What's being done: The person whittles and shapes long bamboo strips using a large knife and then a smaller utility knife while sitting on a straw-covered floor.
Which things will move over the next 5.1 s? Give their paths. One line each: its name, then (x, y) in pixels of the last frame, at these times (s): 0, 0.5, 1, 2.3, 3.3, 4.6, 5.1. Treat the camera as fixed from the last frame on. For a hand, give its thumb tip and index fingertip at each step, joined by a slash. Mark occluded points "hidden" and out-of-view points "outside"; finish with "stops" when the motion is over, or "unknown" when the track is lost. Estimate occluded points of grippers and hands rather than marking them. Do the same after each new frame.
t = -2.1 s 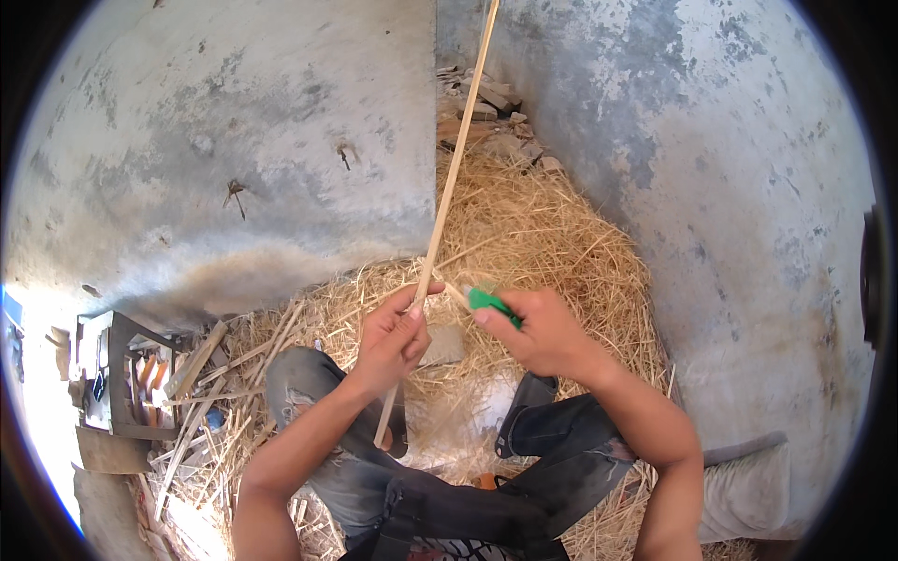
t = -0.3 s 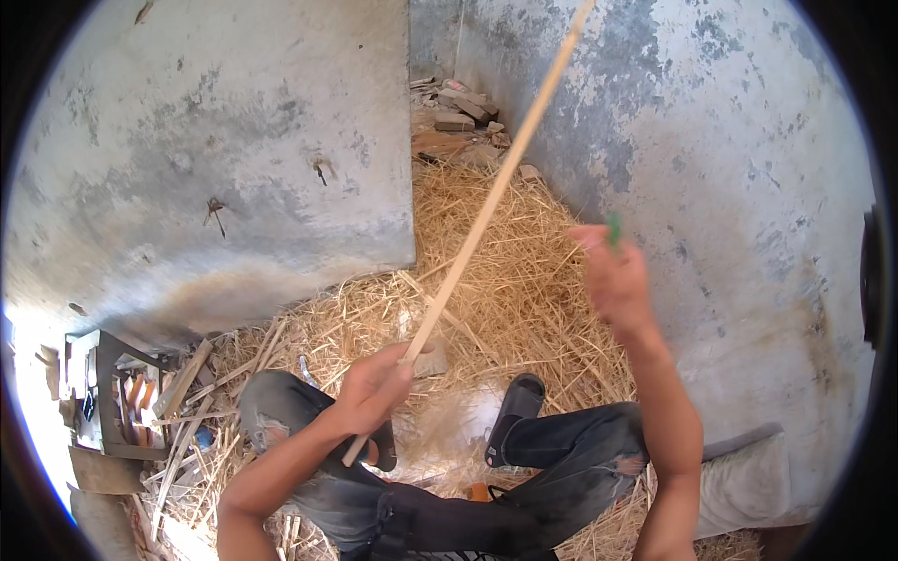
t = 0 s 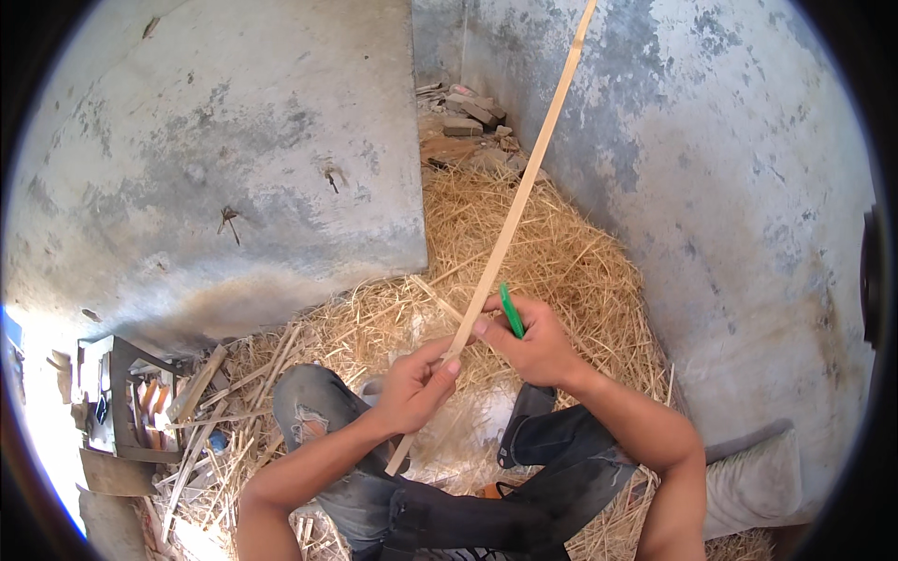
long thin bamboo strip: (509, 229) (513, 236) (518, 241) (508, 258) (548, 317) (530, 282) (494, 283)
green utility knife: (512, 313) (503, 338) (499, 337) (497, 335) (622, 245) (615, 236) (459, 383)
left hand: (455, 364)/(468, 336) (459, 368)/(468, 338) (455, 374)/(465, 348) (443, 366)/(465, 348) (448, 409)/(464, 392) (430, 385)/(458, 372) (419, 369)/(455, 350)
right hand: (477, 329)/(471, 316) (485, 353)/(498, 342) (487, 350)/(514, 345) (482, 349)/(504, 342) (615, 245)/(627, 285) (606, 247)/(594, 269) (450, 392)/(481, 395)

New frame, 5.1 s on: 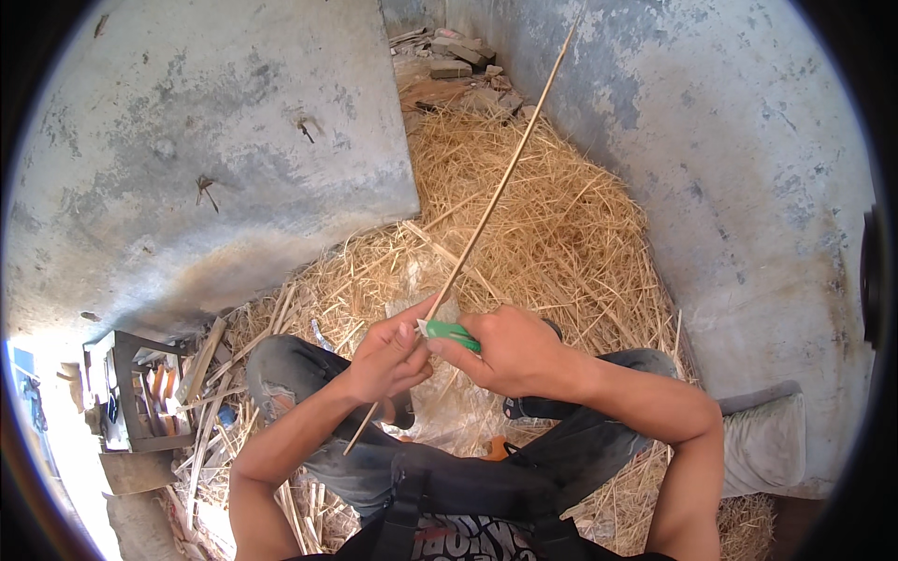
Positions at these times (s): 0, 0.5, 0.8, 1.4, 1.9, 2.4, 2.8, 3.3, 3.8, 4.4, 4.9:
long thin bamboo strip: (484, 220) (480, 220) (482, 222) (474, 240) (523, 286) (535, 281) (525, 259) (489, 238) (461, 225) (482, 225) (492, 248)
green utility knife: (452, 334) (453, 318) (450, 327) (491, 259) (633, 184) (664, 181) (609, 193) (489, 262) (457, 323) (454, 325) (489, 295)
left hand: (404, 321)/(446, 297) (398, 318)/(440, 301) (396, 321)/(440, 304) (397, 328)/(437, 310) (433, 364)/(466, 344) (436, 373)/(467, 345) (439, 363)/(462, 330) (418, 334)/(447, 310) (393, 311)/(436, 292) (404, 331)/(439, 305) (418, 357)/(441, 320)
right hand: (441, 345)/(477, 346) (444, 318)/(475, 319) (442, 328)/(476, 329) (474, 263)/(500, 279) (620, 162)/(626, 202) (650, 159)/(633, 163) (575, 188)/(573, 192) (457, 299)/(488, 283) (440, 335)/(469, 338) (446, 322)/(475, 322) (482, 286)/(512, 304)

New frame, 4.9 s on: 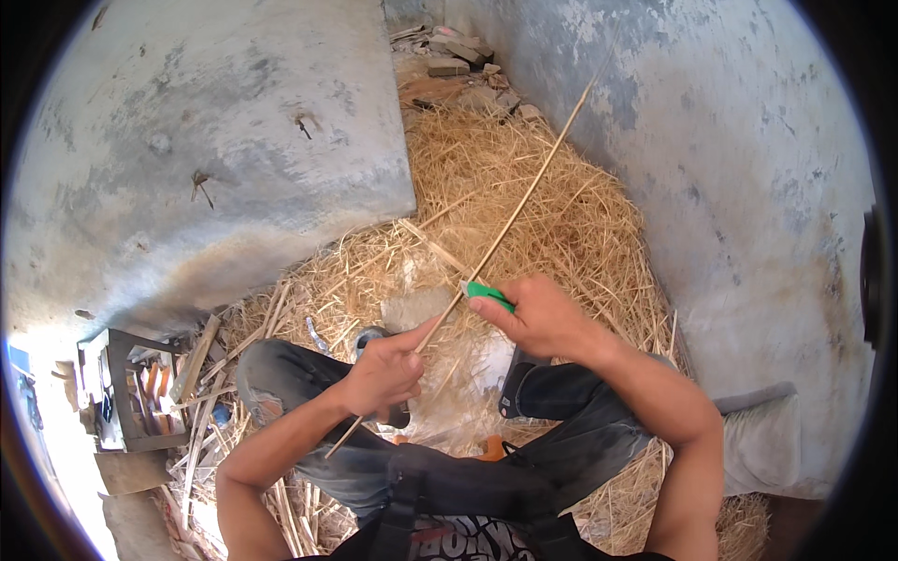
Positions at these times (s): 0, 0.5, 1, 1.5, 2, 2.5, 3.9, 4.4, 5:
long thin bamboo strip: (494, 247) (545, 302) (543, 267) (512, 224) (442, 227) (453, 229) (557, 249) (513, 224) (470, 207)
green utility knife: (490, 295) (572, 237) (637, 188) (528, 236) (458, 329) (468, 296) (642, 183) (526, 242) (475, 296)
left hand: (418, 356)/(441, 319) (433, 395)/(460, 362) (440, 388)/(454, 344) (440, 356)/(447, 314) (416, 330)/(426, 302) (422, 336)/(429, 304) (445, 373)/(466, 341) (440, 362)/(453, 331) (432, 341)/(435, 302)
right hand: (483, 285)/(513, 303) (664, 171)/(651, 204) (610, 176)/(606, 192) (489, 274)/(505, 240) (443, 343)/(473, 339) (451, 317)/(479, 314) (626, 171)/(599, 180) (486, 271)/(502, 243) (461, 309)/(478, 305)

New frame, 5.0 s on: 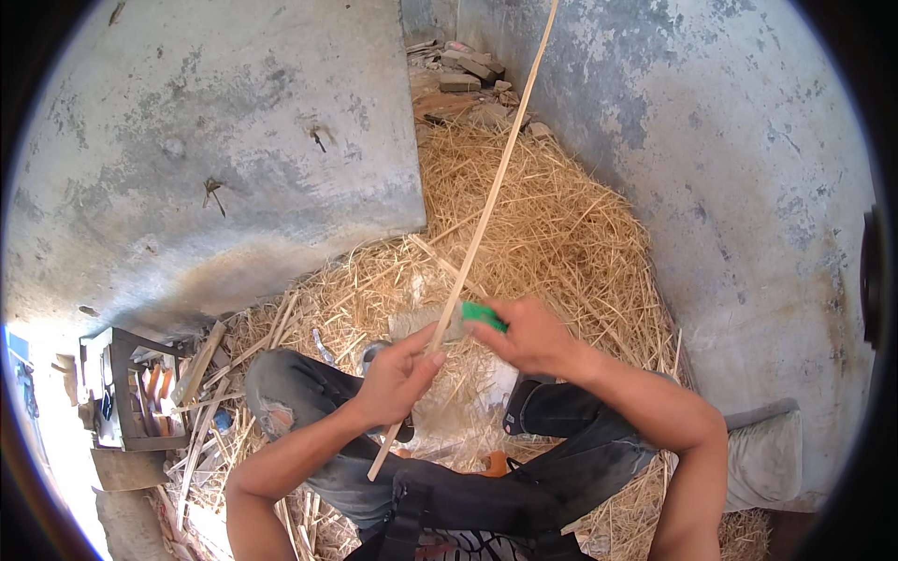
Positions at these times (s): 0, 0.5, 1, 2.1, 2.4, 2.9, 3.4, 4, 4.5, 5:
long thin bamboo strip: (481, 227) (515, 232) (492, 235) (549, 276) (605, 303) (589, 272) (520, 271) (473, 258) (484, 262) (488, 262)
green utility knife: (484, 316) (524, 272) (502, 321) (666, 254) (689, 242) (666, 203) (573, 231) (520, 281) (518, 260) (494, 309)
left hand: (441, 359)/(444, 320) (443, 381)/(454, 339) (438, 366)/(445, 325) (443, 404)/(459, 370) (451, 422)/(473, 391) (455, 407)/(476, 385) (459, 367)/(480, 373) (441, 339)/(449, 314) (443, 347)/(444, 317) (443, 352)/(441, 322)
right hand: (471, 328)/(487, 324) (501, 289)/(514, 296) (481, 332)/(502, 328) (627, 183)/(630, 224) (718, 204)/(689, 214) (647, 186)/(637, 180) (530, 244)/(542, 254) (503, 290)/(529, 300) (498, 280)/(518, 283) (492, 303)/(513, 300)

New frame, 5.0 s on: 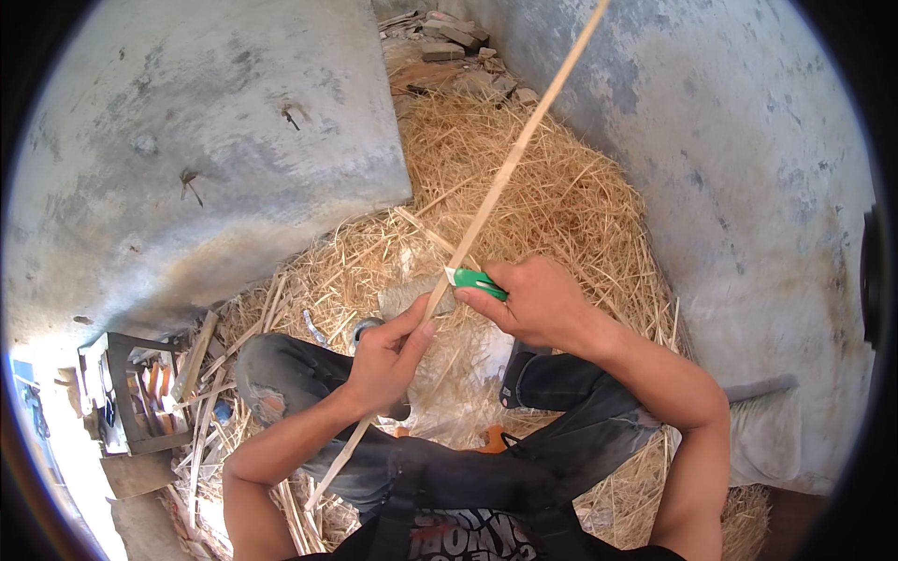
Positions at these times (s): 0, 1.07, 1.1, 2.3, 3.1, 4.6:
long thin bamboo strip: (471, 233) (467, 245) (467, 250) (500, 264) (495, 256) (473, 257)
green utility knife: (480, 283) (515, 206) (530, 195) (575, 204) (618, 179) (537, 194)
left hand: (428, 330)/(426, 298) (420, 325)/(443, 313) (421, 325)/(445, 313) (437, 340)/(453, 321) (436, 332)/(460, 323) (428, 317)/(457, 315)
right hand: (476, 277)/(500, 272) (497, 229)/(513, 237) (508, 213)/(526, 225) (540, 219)/(542, 208) (585, 186)/(611, 165) (523, 206)/(543, 218)

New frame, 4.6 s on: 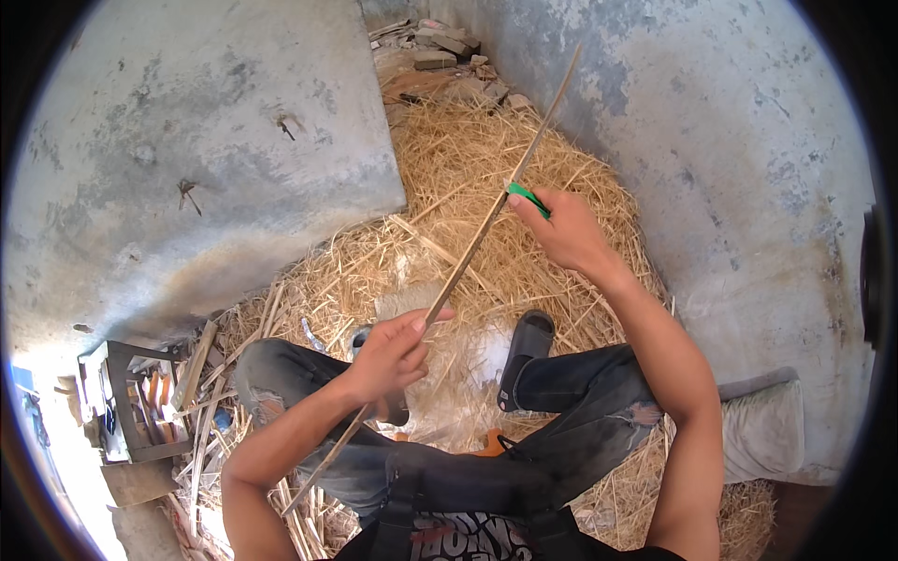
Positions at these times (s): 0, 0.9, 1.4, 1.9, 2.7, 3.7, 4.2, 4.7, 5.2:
long thin bamboo strip: (466, 261) (471, 276) (472, 253) (527, 258) (478, 209) (474, 239) (533, 290) (468, 230) (483, 196)
green utility knife: (528, 198) (622, 165) (502, 230) (625, 170) (555, 194) (496, 232) (625, 187) (593, 173) (500, 245)
left hand: (422, 320)/(451, 318) (428, 329)/(456, 326) (430, 320)/(455, 312) (451, 364)/(470, 348) (433, 327)/(444, 302) (422, 343)/(433, 337) (447, 374)/(449, 373) (392, 337)/(408, 323) (422, 333)/(426, 305)
right hand: (514, 210)/(534, 222) (575, 162)/(573, 161) (466, 244)/(473, 261) (605, 158)/(589, 168) (543, 205)/(543, 205) (482, 233)/(507, 255) (603, 170)/(598, 183) (543, 184)/(559, 169) (449, 262)/(443, 235)

